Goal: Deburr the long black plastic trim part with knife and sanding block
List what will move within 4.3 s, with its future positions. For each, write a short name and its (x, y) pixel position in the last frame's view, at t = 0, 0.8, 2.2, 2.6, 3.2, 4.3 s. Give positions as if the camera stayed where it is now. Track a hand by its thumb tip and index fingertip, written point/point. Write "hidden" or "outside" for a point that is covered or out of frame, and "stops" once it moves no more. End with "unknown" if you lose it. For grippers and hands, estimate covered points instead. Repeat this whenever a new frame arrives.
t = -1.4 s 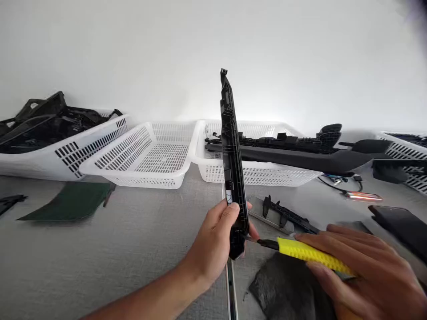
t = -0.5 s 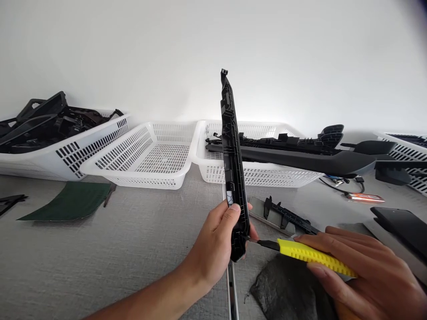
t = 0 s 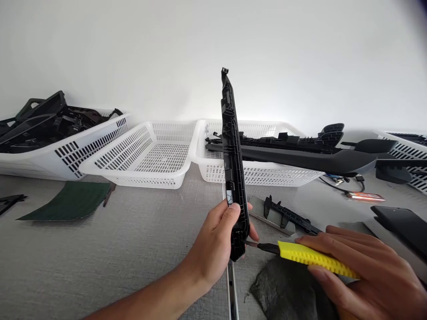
long black plastic trim part: (234, 164) (233, 164) (233, 140) (223, 127) (248, 115) (230, 164)
yellow utility knife: (304, 255) (303, 260) hidden (299, 254) (298, 255) (294, 222)
left hand: (238, 199)/(251, 210) (238, 200)/(250, 209) (224, 192)/(250, 201) (227, 192)/(245, 196) (230, 194)/(249, 198) (247, 213)/(245, 199)

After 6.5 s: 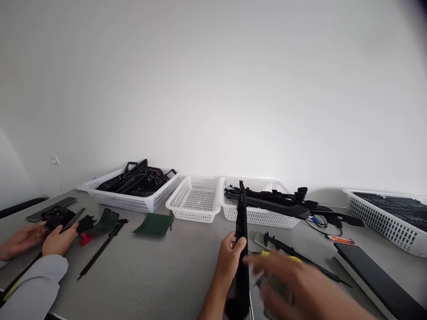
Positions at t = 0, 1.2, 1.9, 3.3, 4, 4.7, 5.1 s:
long black plastic trim part: (241, 253) (307, 274) (264, 268) (265, 271) (262, 276) (254, 274) (253, 274)
yellow utility knife: (284, 257) (284, 257) (284, 257) (284, 257) (284, 257) (284, 257) (273, 252)
light grey sanding block: (262, 242) (262, 242) (278, 234) (278, 234) (275, 238) (262, 229) (258, 228)
left hand: (246, 234)/(246, 237) (314, 280)/(294, 257) (271, 237)/(267, 236) (267, 233)/(266, 238) (261, 227)/(257, 236) (251, 221)/(248, 226) (248, 219)/(246, 225)
right hand: (271, 300)/(248, 268) (273, 240)/(271, 232) (280, 242)/(281, 238) (272, 241)/(272, 230) (268, 245)/(268, 234) (276, 252)/(271, 224) (282, 261)/(269, 220)

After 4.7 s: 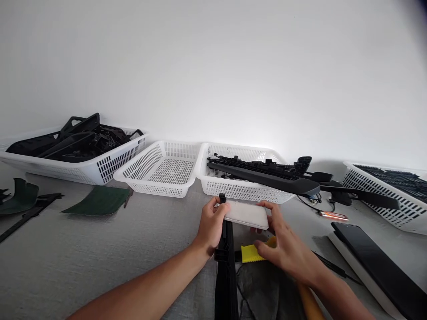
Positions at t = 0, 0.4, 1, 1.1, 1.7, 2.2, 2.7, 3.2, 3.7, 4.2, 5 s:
long black plastic trim part: (226, 276) (226, 277) (227, 276) (227, 277) (227, 279) (226, 279) (233, 282) (235, 284) (238, 286) stops
yellow utility knife: (252, 253) (257, 243) (271, 232) (270, 236) (265, 238) (258, 235) (270, 245) stops
light grey sanding block: (246, 214) (241, 214) (244, 213) (245, 213) (245, 213) (245, 212) (254, 226) (258, 224) (261, 230) (261, 228) (261, 232)
left hand: (231, 202)/(226, 208) (227, 199)/(224, 207) (228, 200)/(225, 207) (229, 201)/(225, 208) (228, 200)/(227, 207) (228, 200)/(225, 208) (240, 206)/(236, 217) (238, 205)/(235, 222) (243, 208)/(241, 224) (246, 211)/(245, 223) (245, 209)/(245, 219)
right hand: (259, 241)/(257, 204) (265, 249)/(255, 199) (260, 220)/(251, 211) (263, 221)/(252, 208) (269, 240)/(247, 218) (259, 225)/(262, 233) (248, 233)/(243, 209) (250, 231)/(247, 211) (250, 235)/(249, 216) (250, 230)/(253, 218) (248, 235)/(253, 224)

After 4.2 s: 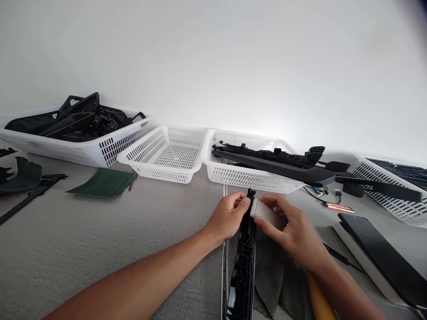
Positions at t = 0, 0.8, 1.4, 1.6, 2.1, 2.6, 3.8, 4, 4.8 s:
long black plastic trim part: (244, 268) (242, 269) (238, 269) (238, 269) (236, 268) (238, 272) (243, 287) (245, 288) (247, 318)
light grey sanding block: (268, 214) (267, 218) (262, 227) (263, 228) (262, 228) (267, 216) (267, 210) (278, 219) (281, 227)
left hand: (254, 198)/(251, 209) (253, 195)/(251, 206) (248, 190)/(246, 202) (248, 189)/(245, 201) (245, 187)/(242, 200) (249, 193)/(248, 206) (258, 197)/(254, 198) (264, 201)/(259, 204) (270, 205)/(266, 211)
right hand: (256, 216)/(260, 205) (255, 221)/(259, 210) (250, 233)/(249, 216) (252, 234)/(249, 215) (246, 235)/(245, 217) (254, 217)/(257, 204) (264, 213)/(261, 213) (273, 199)/(269, 218) (268, 215)/(273, 216)

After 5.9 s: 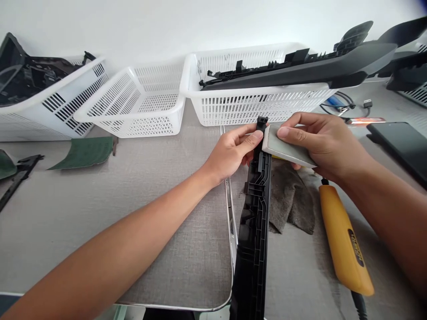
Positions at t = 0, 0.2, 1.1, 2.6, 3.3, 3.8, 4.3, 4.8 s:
long black plastic trim part: (254, 233) (252, 229) (251, 228) (248, 211) (242, 207) (243, 202) (244, 200) (240, 199)
light grey sanding block: (287, 148) (284, 152) (277, 162) (279, 145) (277, 140) (276, 148) (275, 145) (276, 158)
left hand: (278, 128)/(274, 132) (274, 124)/(268, 128) (271, 125)/(269, 134) (263, 124)/(264, 128) (261, 123)/(258, 122) (258, 121)/(253, 119) (258, 119)/(256, 119) (258, 122)/(248, 116)
right hand: (268, 139)/(284, 142) (266, 140)/(280, 145) (262, 149)/(281, 151) (266, 129)/(282, 138) (269, 122)/(283, 135) (266, 128)/(270, 138) (263, 130)/(271, 140) (258, 149)/(270, 148)

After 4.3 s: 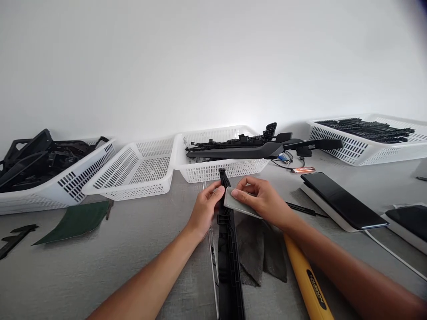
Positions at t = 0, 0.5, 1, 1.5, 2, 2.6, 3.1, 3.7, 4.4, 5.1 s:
long black plastic trim part: (229, 255) (227, 254) (227, 257) (227, 255) (227, 256) (225, 258) (224, 260) stops
light grey sanding block: (242, 203) (241, 215) (245, 214) (244, 204) (233, 205) (234, 212) (238, 204) (240, 210) stops
left hand: (227, 185)/(229, 181) (227, 187)/(224, 178) (224, 186)/(222, 179) (228, 187)/(225, 180) (224, 188)/(222, 179) stops
right hand: (229, 195)/(240, 197) (226, 211)/(239, 206) (228, 208)/(242, 205) (231, 193)/(242, 196) (232, 217)/(233, 213) (236, 221)/(235, 217) (238, 217)/(236, 213) (242, 221)/(239, 217) (240, 217)/(240, 212) (242, 218)/(242, 212)

